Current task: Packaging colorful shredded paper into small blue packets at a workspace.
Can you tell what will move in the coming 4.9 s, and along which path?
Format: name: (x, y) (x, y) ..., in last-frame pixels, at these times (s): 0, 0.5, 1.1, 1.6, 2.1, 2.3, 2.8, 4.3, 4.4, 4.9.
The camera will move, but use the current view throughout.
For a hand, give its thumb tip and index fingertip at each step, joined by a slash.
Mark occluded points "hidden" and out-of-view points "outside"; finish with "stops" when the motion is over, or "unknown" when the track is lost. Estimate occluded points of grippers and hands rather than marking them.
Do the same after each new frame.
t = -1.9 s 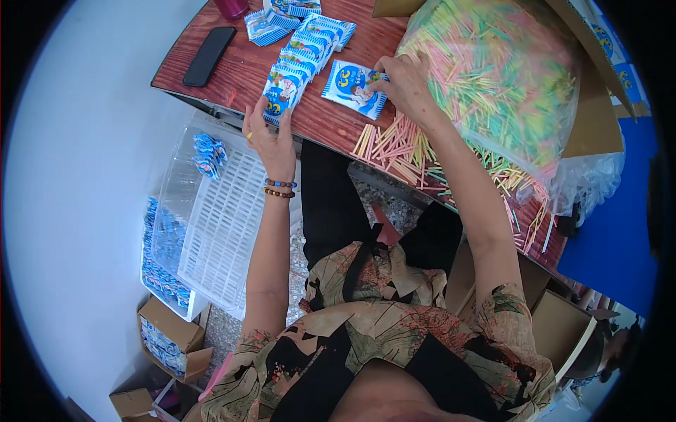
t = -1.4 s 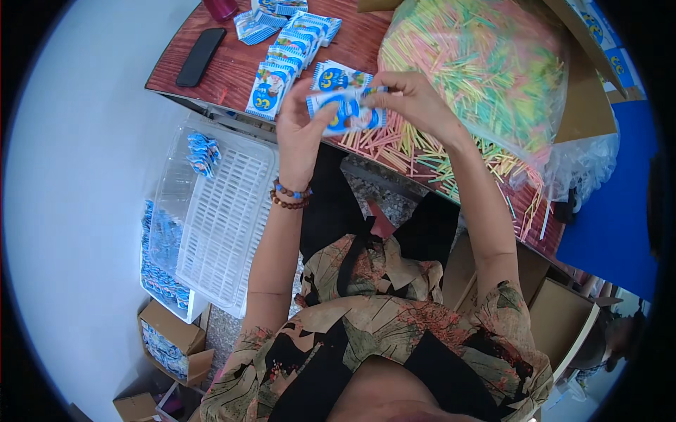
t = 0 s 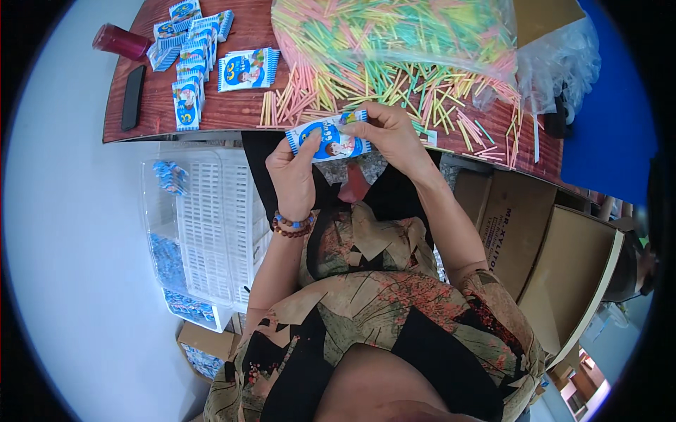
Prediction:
small blue and white packet: (330, 138) (328, 144) (327, 146) (329, 142) (335, 142) (334, 142) (319, 135) (312, 135) stops
bunch of colorful paper sticks: hidden hidden hidden hidden hidden hidden hidden (410, 106) (410, 106) (427, 82)
left hand: (314, 135)/(316, 127) (307, 137)/(314, 131) (300, 138)/(312, 136) (304, 136)/(317, 135) (306, 130)/(325, 135) (304, 136)/(324, 142) (290, 134)/(309, 143) (286, 137)/(304, 144) stops
right hand: (344, 129)/(347, 131) (345, 134)/(364, 140) (346, 136)/(361, 148) (352, 129)/(360, 140) (347, 165)/(341, 145) (355, 162)/(353, 150) (412, 132)/(412, 105) (416, 123)/(416, 98) (418, 121)/(418, 99) (423, 94)/(423, 88)

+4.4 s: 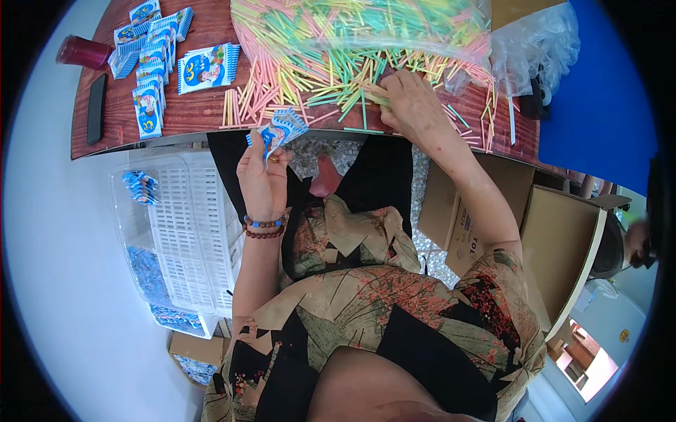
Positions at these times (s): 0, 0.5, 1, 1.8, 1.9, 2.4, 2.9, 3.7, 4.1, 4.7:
small blue and white packet: (277, 131) (276, 131) (283, 129) (315, 94) (316, 94) (318, 93) (316, 72) (259, 68) (151, 97) (160, 97)
bunch of colorful paper sticks: (378, 93) (396, 67) (390, 73) (390, 63) (381, 63) (360, 69) (330, 46) hidden hidden hidden
left hand: (250, 136)/(269, 141) (250, 136)/(268, 142) (255, 132)/(273, 139) (286, 95)/(308, 94) (287, 96)/(307, 94) (291, 91)/(312, 86) (293, 75)/(316, 64) (243, 73)/(254, 58) (151, 142)/(144, 138) (179, 106)/(146, 107)
right hand: (388, 108)/(387, 85) (392, 80)/(391, 74) (375, 81)/(376, 76) (399, 56)/(394, 46) (390, 58)/(385, 49) (363, 64)/(354, 54) (371, 29)/(331, 22) (277, 60)/(278, 58) (159, 82)/(169, 81) (199, 55)/(211, 40)

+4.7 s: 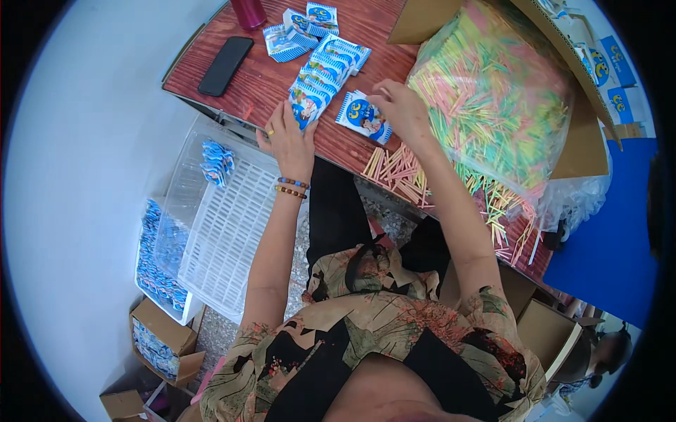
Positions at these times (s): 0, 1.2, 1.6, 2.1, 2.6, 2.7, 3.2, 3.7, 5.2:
small blue and white packet: (365, 116) (386, 141) (416, 170) (420, 197) (424, 198) (421, 197) (425, 200) (428, 199) hidden
left hand: (314, 124)/(287, 104) (373, 126)/(364, 114) (405, 163)/(408, 158) (415, 187)/(417, 181) (404, 178)/(413, 185) (403, 178)/(412, 187) (409, 181)/(415, 191) (411, 183)/(416, 191) unknown
right hand: (366, 101)/(376, 93) (410, 131)/(411, 132) (428, 173)/(427, 171) (432, 197)/(431, 197) (452, 200)/(449, 200) (461, 205)/(460, 198) (479, 210)/(480, 201) (491, 233)/(504, 224) (478, 222)/(496, 199)

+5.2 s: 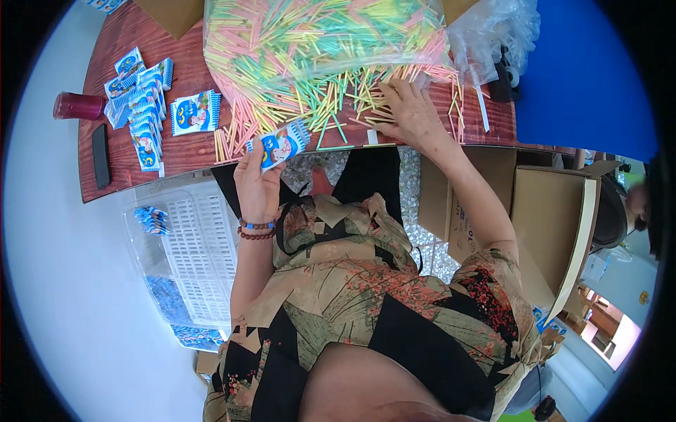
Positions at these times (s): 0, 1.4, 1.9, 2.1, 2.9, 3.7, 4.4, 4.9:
small blue and white packet: hidden (281, 144) (282, 143) (281, 139) (287, 113) (298, 91) (288, 91) (277, 90)
bunch of colorful paper sticks: (384, 99) (379, 80) (377, 78) (395, 73) (340, 79) (332, 68) (297, 67) hidden
right hand: (382, 121)/(386, 85) (370, 84)/(368, 79) (373, 83)/(368, 75) (389, 67)/(381, 62) (353, 64)/(342, 56) (338, 60)/(317, 54) (318, 45)/(289, 29) (286, 51)/(264, 26)

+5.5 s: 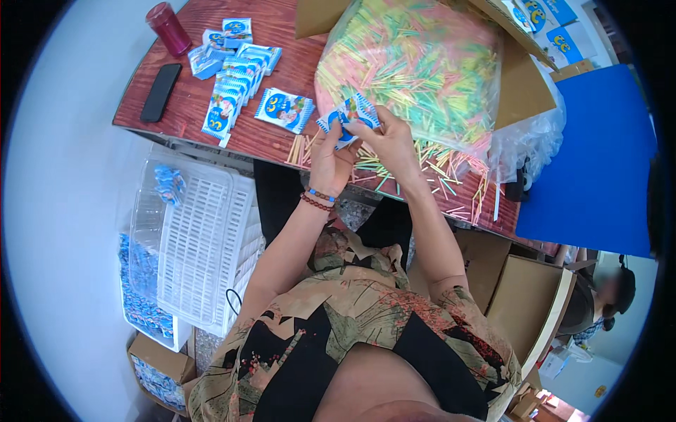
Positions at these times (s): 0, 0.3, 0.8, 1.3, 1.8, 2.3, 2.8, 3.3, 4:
small blue and white packet: (350, 119) (290, 123) (225, 109) (217, 120) stops
small blue and white packet: (284, 110) (284, 110) (284, 110) (284, 110) (276, 92) (270, 81) (327, 130) (336, 170) (337, 169)
left hand: (330, 122)/(340, 114) (282, 130)/(282, 122) (233, 130)/(211, 116) (283, 115)/(266, 96) (269, 96)/(254, 90) (261, 90)/(254, 87) (305, 130)/(312, 128) (320, 165)/(324, 160) (310, 165)/(322, 165)
right hand: (360, 121)/(361, 114) (308, 114)/(307, 114) (227, 97)/(235, 94) (347, 145)/(352, 142) (373, 143)/(375, 138) (358, 138)/(357, 131) (345, 133)/(343, 137) (351, 175)/(347, 169) (361, 177)/(355, 170)

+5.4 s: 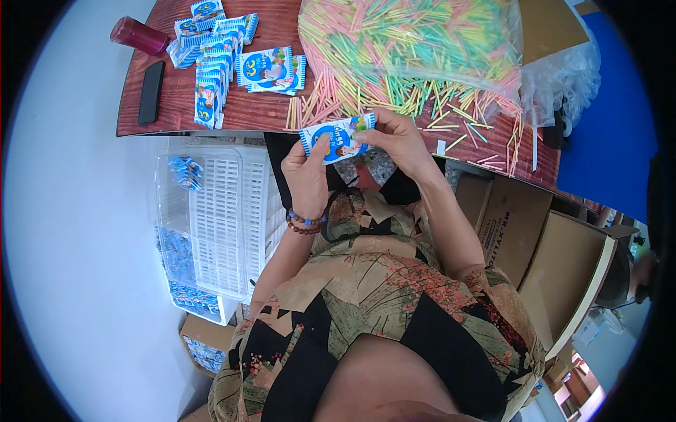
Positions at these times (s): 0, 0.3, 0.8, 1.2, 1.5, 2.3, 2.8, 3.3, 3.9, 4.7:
small blue and white packet: (338, 138) (338, 141) (331, 139) (315, 148) (308, 143) (309, 140) (327, 127) (353, 97) (357, 100) (364, 86)
bunch of colorful paper sticks: hidden hidden hidden hidden hidden hidden (408, 67) (426, 64) (406, 72) (389, 70)
left hand: (319, 138)/(324, 131) (311, 139)/(322, 136) (303, 135)/(319, 137) (290, 146)/(305, 149) (280, 146)/(295, 147) (282, 144)/(297, 146) (295, 129)/(310, 132) (323, 97)/(339, 103) (333, 100)/(351, 101) (341, 88)/(357, 84)
right hand: (358, 141)/(354, 132) (358, 133)/(360, 138) (348, 165)/(346, 139) (353, 136)/(348, 126) (344, 101)/(359, 90) (368, 94)/(375, 91) (399, 79)/(391, 71) (425, 57)/(409, 55) (387, 73)/(373, 68) (386, 69)/(372, 42)

